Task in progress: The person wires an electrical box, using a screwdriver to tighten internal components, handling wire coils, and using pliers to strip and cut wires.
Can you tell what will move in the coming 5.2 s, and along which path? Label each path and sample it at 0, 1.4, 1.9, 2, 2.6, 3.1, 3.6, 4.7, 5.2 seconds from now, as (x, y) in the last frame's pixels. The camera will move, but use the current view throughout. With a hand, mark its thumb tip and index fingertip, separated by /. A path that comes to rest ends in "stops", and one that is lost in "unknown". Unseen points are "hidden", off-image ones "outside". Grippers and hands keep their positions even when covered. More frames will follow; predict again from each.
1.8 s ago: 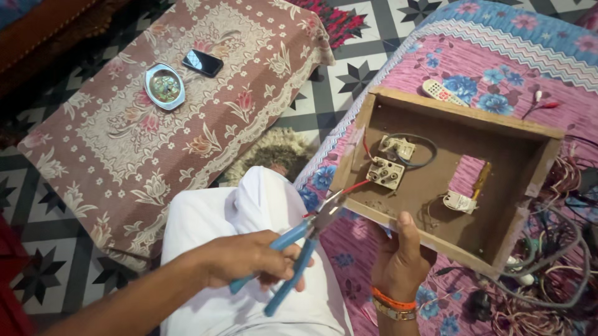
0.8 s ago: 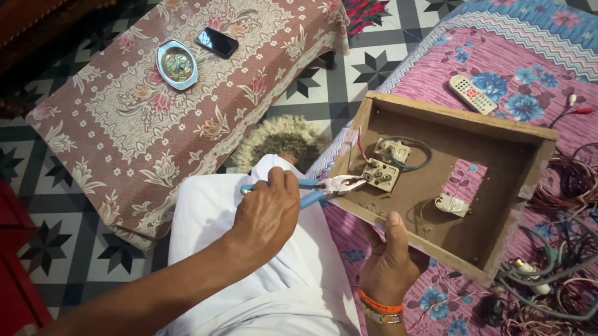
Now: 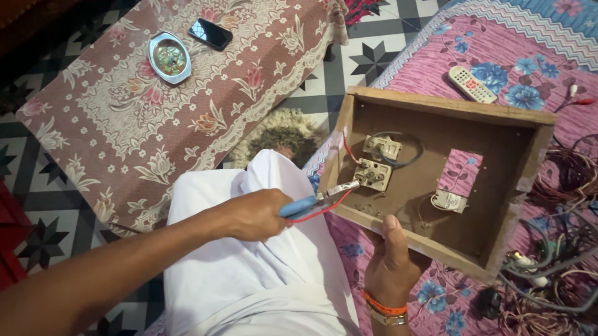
blue-handled pliers: (310, 202) (302, 239) (301, 250) (299, 245) (300, 230) (334, 196) (341, 185) (342, 176) (345, 178)
wooden electrical switch box: (434, 181) (406, 183) (406, 183) (406, 183) (406, 183) (406, 183) (422, 202) (431, 204) (431, 204)
short red wire: (322, 210) (322, 210) (340, 189) (342, 191) (331, 171) (347, 158) (363, 143) (356, 127) (353, 130)
left hand: (282, 219)/(281, 221) (285, 251)/(285, 236) (281, 270)/(283, 250) (282, 268)/(283, 245) (299, 249)/(306, 248) (341, 210)/(333, 211) (346, 201)/(347, 196) (330, 186)/(330, 162) (332, 185)/(332, 175)
right hand: (392, 223)/(395, 217) (393, 244)/(384, 258) (370, 202)/(371, 196) (369, 201)/(370, 197) (357, 200)/(357, 191) (372, 189)/(373, 180) (374, 177)/(374, 172) (368, 166)/(363, 161) (368, 169)/(368, 164)

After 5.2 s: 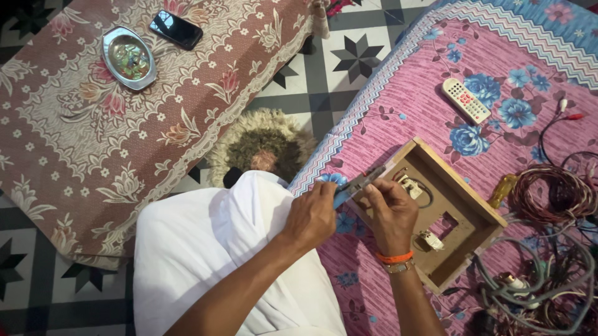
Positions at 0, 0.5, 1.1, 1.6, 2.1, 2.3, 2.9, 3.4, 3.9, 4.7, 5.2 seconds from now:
blue-handled pliers: (342, 195) (344, 184) (346, 194) (338, 197) (337, 199) (338, 196) (339, 192) (341, 191) (346, 193) (348, 186) (362, 193)
short red wire: (370, 182) (372, 183) (373, 181) (360, 182) (358, 180) (361, 179) (367, 176) (368, 179) (372, 180) (377, 175) (379, 173)
left hand: (328, 203)/(328, 191) (328, 189)/(340, 165) (331, 205)/(337, 190) (329, 215)/(322, 208) (326, 219)/(326, 217) (331, 220)/(332, 212) (330, 204)/(335, 180) (331, 203)/(330, 187) (348, 202)/(341, 200) (336, 191)/(340, 186) (364, 209)/(361, 206)
right hand: (369, 188)/(369, 182) (378, 186)/(370, 185) (373, 186)/(372, 182) (362, 188)/(364, 183) (361, 185)/(363, 179) (362, 184)/(363, 179) (368, 180)/(366, 176) (348, 193)/(365, 201) (353, 187)/(371, 200) (356, 181)/(373, 194) (369, 175)/(377, 191)

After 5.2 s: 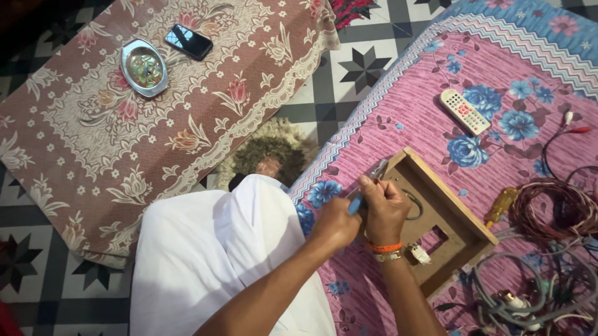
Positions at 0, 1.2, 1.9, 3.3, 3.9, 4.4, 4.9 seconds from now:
blue-handled pliers: (359, 198) (339, 213) (335, 211) (310, 196) (286, 217) (274, 290) (234, 308)
wooden electrical switch box: (420, 225) (420, 225) (420, 225) (420, 225) (394, 221) (369, 259) (348, 296)
short red wire: (377, 178) (375, 181) (368, 184) (356, 192) (342, 236) hidden hidden
left hand: (360, 214)/(358, 211) (346, 229)/(328, 233) (333, 226)/(322, 228) (290, 202)/(296, 193) (269, 210)/(275, 205) (253, 293)/(256, 279) outside/(222, 314)
right hand: (365, 179)/(372, 195) (381, 188)/(367, 189) (374, 191)/(362, 187) (358, 201)/(352, 213) (339, 248)/(342, 260) (360, 260)/(357, 270) (381, 286)/(369, 294)

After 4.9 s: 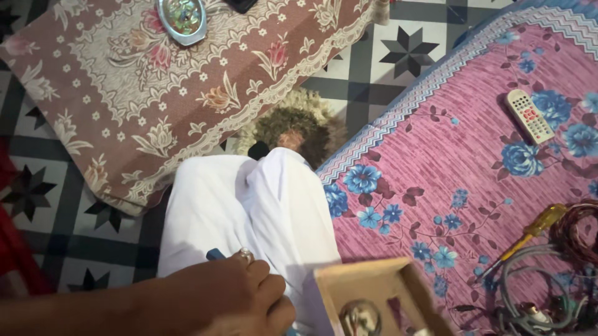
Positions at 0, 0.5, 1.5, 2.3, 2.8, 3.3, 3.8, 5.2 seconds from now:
blue-handled pliers: (266, 303) (193, 216) (304, 282) (284, 287) (290, 285) (352, 278) (354, 269) (305, 288)
wooden electrical switch box: (378, 303) outside outside stops
short red wire: hidden hidden (377, 301) (379, 292) (377, 289) (361, 292) (357, 295) (367, 285)
left hand: outside/(255, 308) (193, 234)/(187, 237) (284, 297)/(295, 285) (264, 307)/(272, 293) (271, 303)/(280, 290) (350, 299)/(354, 278) (350, 294)/(351, 277) (284, 297)/(290, 287)
right hand: (411, 297)/(396, 302) outside (386, 306)/(373, 302) (364, 289)/(357, 268) (377, 303)/(375, 295) (372, 302)/(358, 306) (357, 307)/(360, 292) (375, 288)/(362, 293)

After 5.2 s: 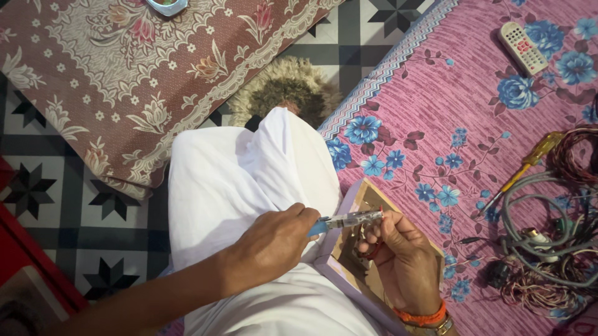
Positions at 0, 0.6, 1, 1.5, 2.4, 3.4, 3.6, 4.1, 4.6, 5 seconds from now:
blue-handled pliers: (323, 225) (323, 222) (304, 225) (61, 65) (287, 188) (316, 220) (299, 210) (315, 223) (321, 220) (302, 183)
wooden electrical switch box: (377, 256) (377, 256) (377, 256) (371, 245) (382, 254) stops
short red wire: (382, 216) (381, 213) (365, 241) (361, 235) (355, 226) (365, 232) (364, 228) (351, 218) (360, 226) (361, 223)
left hand: (305, 235)/(309, 226) (298, 228)/(304, 223) (284, 221)/(290, 214) (201, 130)/(194, 123) (262, 200)/(280, 177) (292, 231)/(294, 220) (303, 218)/(293, 214) (308, 243)/(304, 236) (297, 225)/(299, 221) (301, 192)/(297, 190)
right hand: (390, 217)/(378, 223) (388, 218)/(376, 227) (378, 247)/(363, 258) (352, 272)/(347, 266) (365, 240)/(354, 231) (339, 235)/(356, 253) (348, 228)/(361, 253) (355, 223)/(339, 236) (337, 232)/(346, 241) (353, 226)/(363, 252)

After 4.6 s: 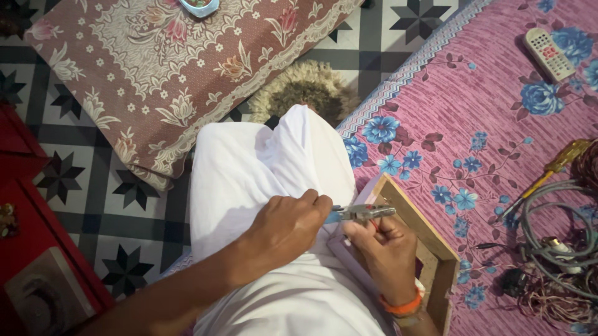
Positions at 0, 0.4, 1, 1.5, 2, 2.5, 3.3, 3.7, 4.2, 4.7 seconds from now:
blue-handled pliers: (336, 214) (318, 180) (307, 171) (318, 197) (355, 181) (361, 194) (313, 174) (312, 178) (310, 183) (312, 189)
left hand: (312, 218)/(315, 214) (317, 188)/(313, 187) (299, 183)/(302, 165) (321, 217)/(311, 214) (358, 206)/(360, 181) (360, 212)/(356, 195) (306, 174)/(331, 153) (308, 177)/(321, 162) (302, 182)/(309, 173) (299, 183)/(305, 176)
right hand: (352, 227)/(360, 236) (367, 223)/(376, 249) (377, 225)/(367, 206) (376, 228)/(372, 216) (369, 232)/(369, 214) (378, 229)/(371, 220) (388, 224)/(378, 224) (385, 225)/(375, 226) stops

